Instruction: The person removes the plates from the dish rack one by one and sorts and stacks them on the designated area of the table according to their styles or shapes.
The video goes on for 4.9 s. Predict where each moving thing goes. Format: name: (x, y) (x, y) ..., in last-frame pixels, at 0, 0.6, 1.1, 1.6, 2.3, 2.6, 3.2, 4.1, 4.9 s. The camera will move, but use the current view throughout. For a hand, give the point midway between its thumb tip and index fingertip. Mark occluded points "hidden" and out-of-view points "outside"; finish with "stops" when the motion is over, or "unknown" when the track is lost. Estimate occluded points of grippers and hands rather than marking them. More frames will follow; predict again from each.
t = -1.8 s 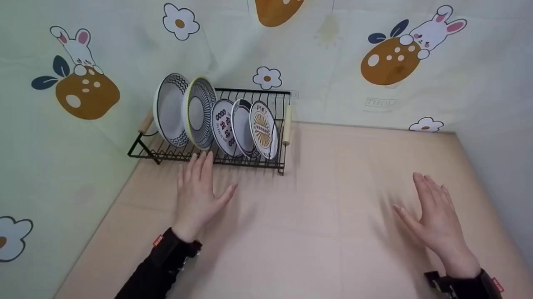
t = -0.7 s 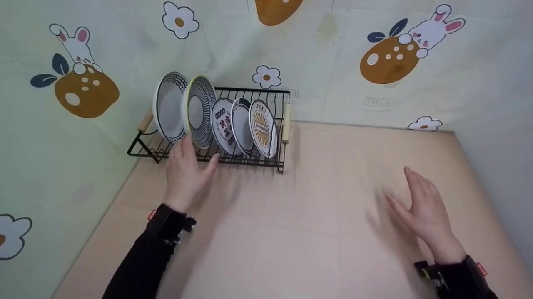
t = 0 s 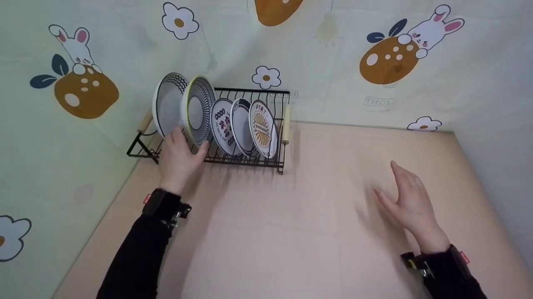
yellow-rimmed plate with blue stripes: (198, 112) (198, 112) (199, 112) (199, 112) (199, 112) (197, 112) (192, 108) (180, 84) (200, 83)
left hand: (190, 137) (190, 131) (192, 128) (189, 129) (184, 128) (183, 128) (175, 126) (161, 113) (177, 107)
right hand: (382, 179) (374, 176) (367, 172) (360, 170) (348, 168) (344, 168) (337, 169) (335, 162) (331, 157)

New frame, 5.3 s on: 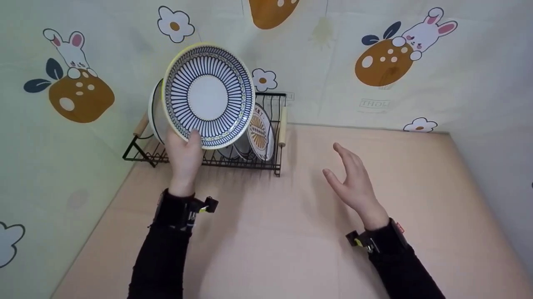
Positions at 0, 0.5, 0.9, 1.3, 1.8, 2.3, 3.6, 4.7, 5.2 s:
yellow-rimmed plate with blue stripes: (208, 96) (238, 111) (259, 124) (274, 135) (293, 146) (301, 150) (328, 154) (363, 162) (380, 165)
left hand: (189, 121) (212, 131) (233, 143) (247, 151) (262, 159) (272, 163) (281, 172) (256, 178) (244, 181)
right hand: (327, 159) (327, 159) (325, 160) (324, 159) (325, 159) (333, 160) (362, 162) (394, 174) (411, 180)

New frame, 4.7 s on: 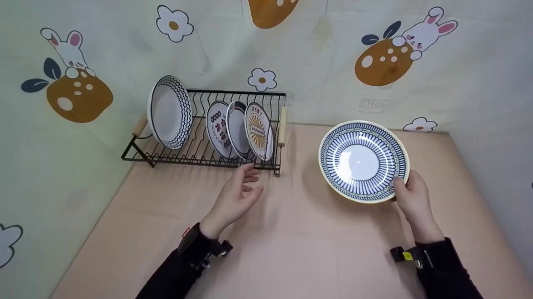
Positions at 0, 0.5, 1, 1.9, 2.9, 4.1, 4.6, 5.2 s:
yellow-rimmed plate with blue stripes: (363, 162) (380, 165) (396, 166) hidden (426, 176) stops
left hand: (255, 178) (243, 181) (228, 180) (211, 176) (200, 162) (177, 144) (167, 140) (158, 138)
right hand: (393, 174) (411, 180) (426, 185) unknown

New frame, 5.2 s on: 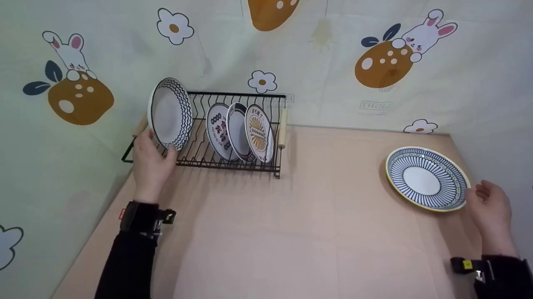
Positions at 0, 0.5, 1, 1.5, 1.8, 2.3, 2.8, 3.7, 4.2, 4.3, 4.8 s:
left hand: (158, 140) (156, 135) (153, 129) (153, 129) (150, 131) (148, 133) (150, 131) (152, 133) stops
right hand: (478, 188) (469, 184) (459, 182) (451, 179) (448, 179) (438, 177) (431, 178) (411, 174) (398, 172) (397, 172) (391, 171)

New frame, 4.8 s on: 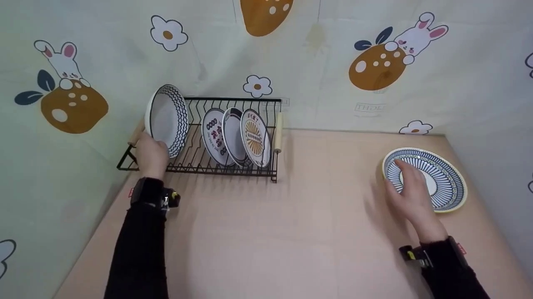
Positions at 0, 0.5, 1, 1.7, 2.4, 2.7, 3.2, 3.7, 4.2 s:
white plate with black wavy border: (167, 120) (157, 114) (159, 107) (161, 105) (180, 106) (199, 109) (232, 117) (259, 125) (272, 130)
left hand: (149, 141) (137, 140) (135, 135) (141, 136) (159, 138) (176, 140) (205, 144) (228, 149) (240, 152)
right hand: (388, 173) (384, 171) (379, 169) (376, 167) (369, 164) (367, 163) (363, 163) stops

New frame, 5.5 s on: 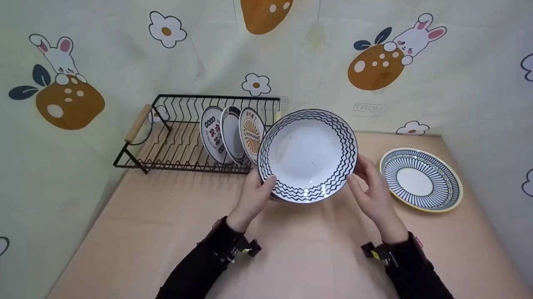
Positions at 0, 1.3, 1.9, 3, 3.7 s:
white plate with black wavy border: (307, 156) (320, 166) (330, 164) (344, 160) (348, 162)
left hand: (270, 169) (284, 176) (287, 175) (260, 159) (252, 157)
right hand: (348, 167) (356, 173) (367, 168) (381, 168) (384, 172)

